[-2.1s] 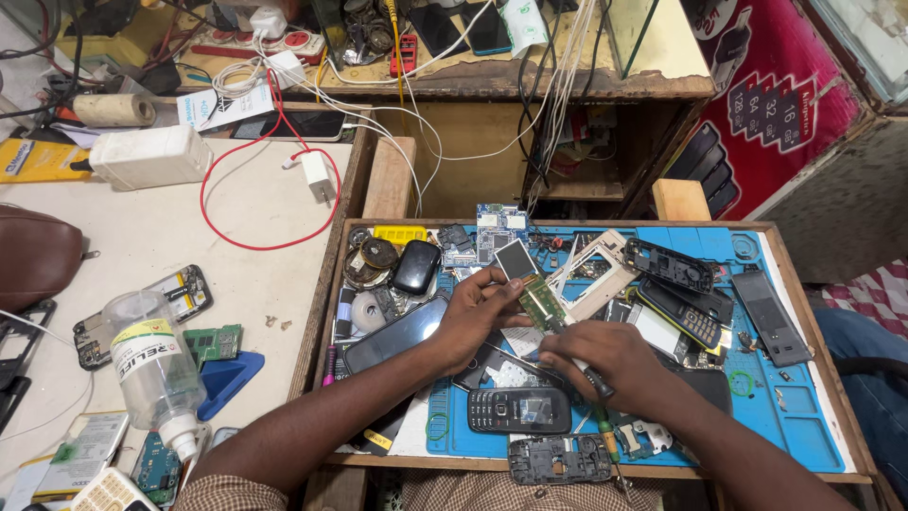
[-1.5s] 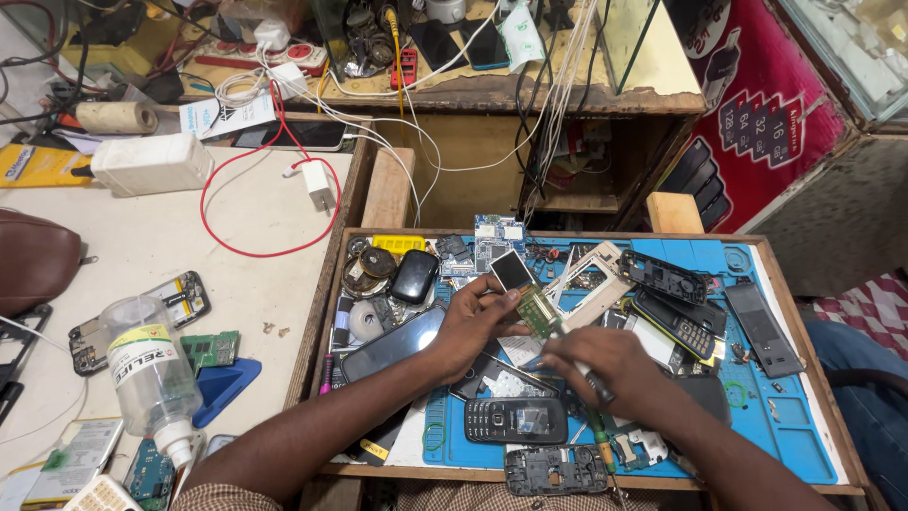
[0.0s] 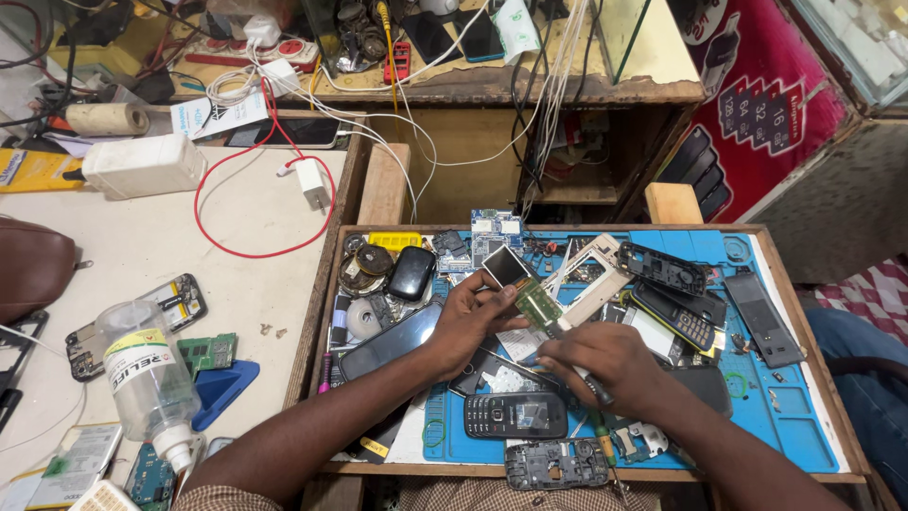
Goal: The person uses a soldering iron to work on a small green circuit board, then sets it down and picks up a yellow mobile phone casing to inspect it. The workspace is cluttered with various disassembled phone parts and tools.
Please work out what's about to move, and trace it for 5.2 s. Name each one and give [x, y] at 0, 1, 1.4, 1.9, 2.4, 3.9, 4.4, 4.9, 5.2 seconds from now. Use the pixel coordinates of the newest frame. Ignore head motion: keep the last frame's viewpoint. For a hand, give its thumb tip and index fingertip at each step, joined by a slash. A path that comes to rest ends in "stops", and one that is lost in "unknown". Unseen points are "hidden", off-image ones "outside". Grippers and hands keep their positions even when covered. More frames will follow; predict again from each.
black and white handled brush tool: [579, 369] [584, 359] [584, 360] [612, 339] [606, 339] [590, 368] [588, 358] [580, 364] [571, 370]
left hand: [510, 288]/[511, 294] [510, 289]/[512, 294] [512, 291]/[518, 286] [521, 308]/[522, 301] [524, 311]/[520, 311] [514, 296]/[517, 296] [516, 297]/[515, 296] [520, 304]/[523, 295] [524, 312]/[523, 297]
right hand: [549, 365]/[547, 355] [555, 355]/[553, 345] [557, 355]/[552, 344] [590, 324]/[569, 339] [579, 332]/[586, 319] [558, 363]/[561, 352] [561, 355]/[562, 341] [557, 361]/[557, 345] [550, 359]/[551, 348]

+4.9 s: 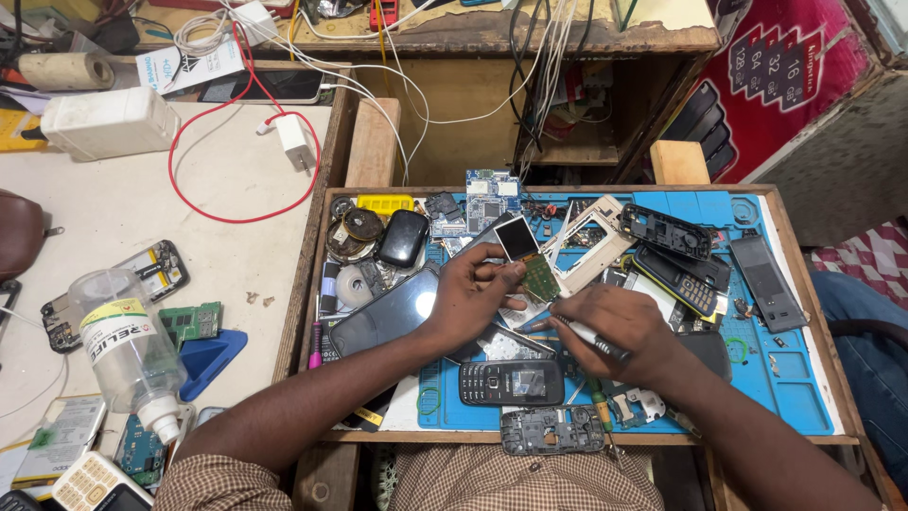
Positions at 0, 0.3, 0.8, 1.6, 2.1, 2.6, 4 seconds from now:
small green circuit board with attached screen: [529, 261] [529, 261] [528, 255] [533, 264] [505, 247] [512, 254] [508, 254]
black and white handled brush tool: [580, 329] [571, 336] [569, 328] [574, 327] [596, 315] [589, 316] [608, 315]
right hand: [556, 326]/[556, 311] [550, 325]/[551, 314] [548, 319]/[552, 308] [548, 322]/[553, 307] [564, 305]/[570, 295] [559, 309]/[562, 293] [580, 293]/[587, 292]

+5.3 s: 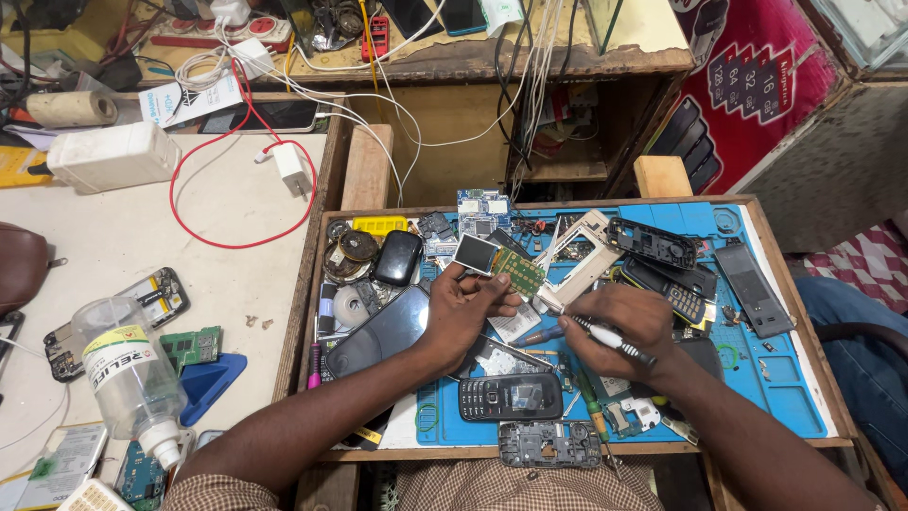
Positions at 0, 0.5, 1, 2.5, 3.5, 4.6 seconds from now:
black and white handled brush tool: [597, 332] [600, 328] [595, 319] [593, 299] [585, 336] [588, 346]

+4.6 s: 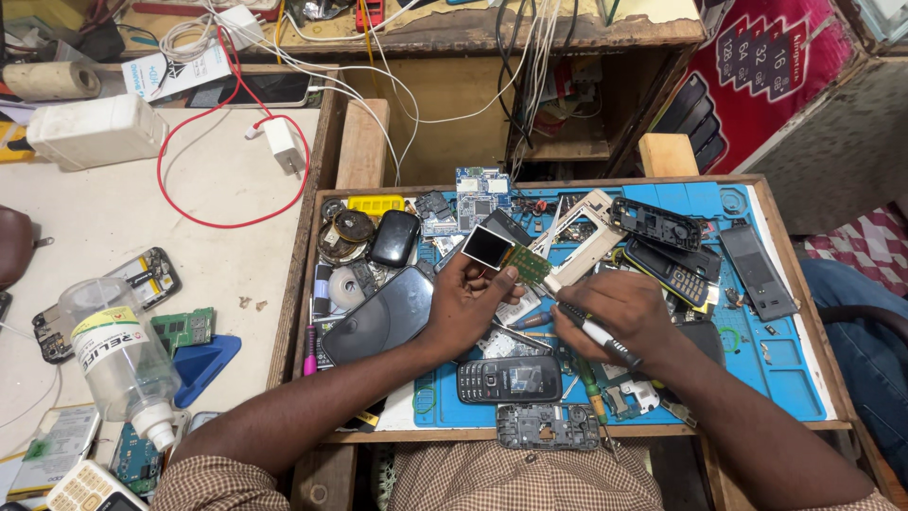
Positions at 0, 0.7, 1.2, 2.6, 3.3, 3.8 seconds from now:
small green circuit board with attached screen: [509, 257] [509, 257] [510, 260] [539, 320] [540, 306] [542, 294]
black and white handled brush tool: [590, 329] [587, 329] [578, 339] [639, 285] [620, 303] [593, 333]
left hand: [512, 269]/[511, 257] [513, 270]/[510, 257] [515, 271]/[513, 258] [522, 300]/[537, 275] [531, 306]/[534, 279] [531, 302]/[534, 279]
right hand: [559, 315]/[564, 301] [555, 316]/[560, 297] [565, 318]/[556, 305] [579, 294]/[572, 280] [582, 275]/[570, 245] [561, 321]/[554, 302]

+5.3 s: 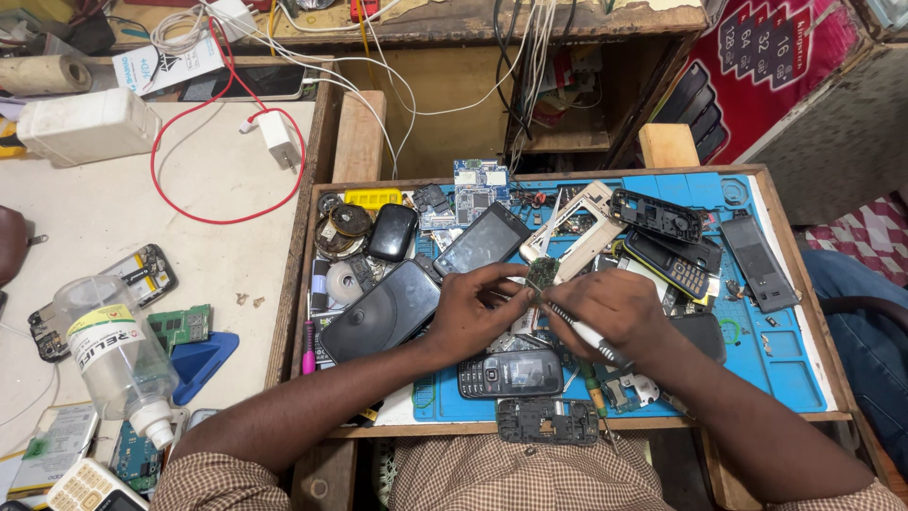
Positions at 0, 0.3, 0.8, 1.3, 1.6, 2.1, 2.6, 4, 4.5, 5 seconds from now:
black and white handled brush tool: [580, 329] [576, 333] [584, 328] [603, 313] [604, 315] [604, 320] [551, 370] [619, 296] [604, 304] [603, 301]
left hand: [529, 294]/[529, 269] [528, 295]/[529, 268] [531, 298]/[532, 269] [533, 300]/[536, 262] [532, 301]/[537, 265] [531, 301]/[538, 269] [530, 290]/[526, 264] [537, 288]/[524, 231] [533, 289]/[525, 247] [537, 295]/[528, 253]
right hand: [553, 316]/[554, 297] [544, 311]/[552, 304] [536, 317]/[567, 310] [558, 293]/[567, 283] [559, 298]/[567, 283] [557, 296]/[569, 292] [558, 312]/[559, 301] [577, 287]/[577, 262] [568, 299]/[563, 274] [569, 293]/[563, 268]

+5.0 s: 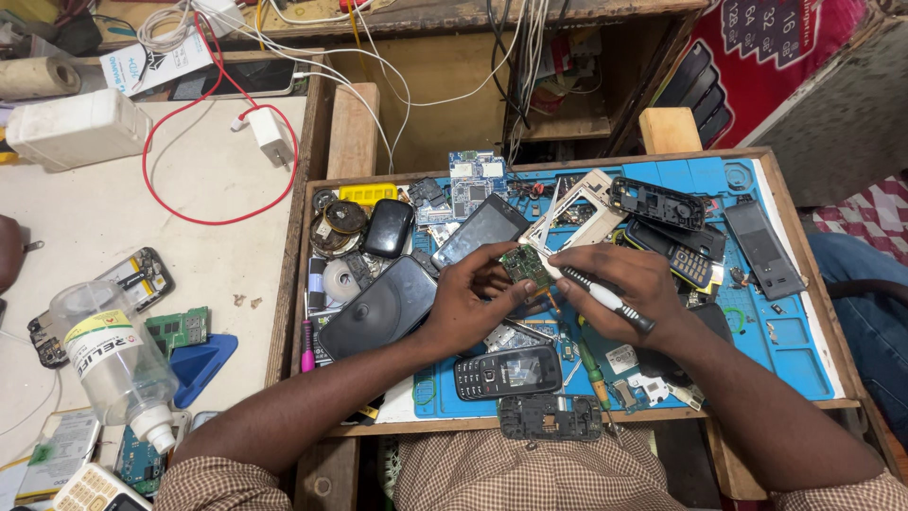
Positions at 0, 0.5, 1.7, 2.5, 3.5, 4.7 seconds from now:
right hand: [565, 285]/[558, 260] [565, 287]/[559, 261] [575, 290]/[567, 269] [556, 290]/[549, 268] [547, 290]/[539, 269] [555, 296]/[546, 280]

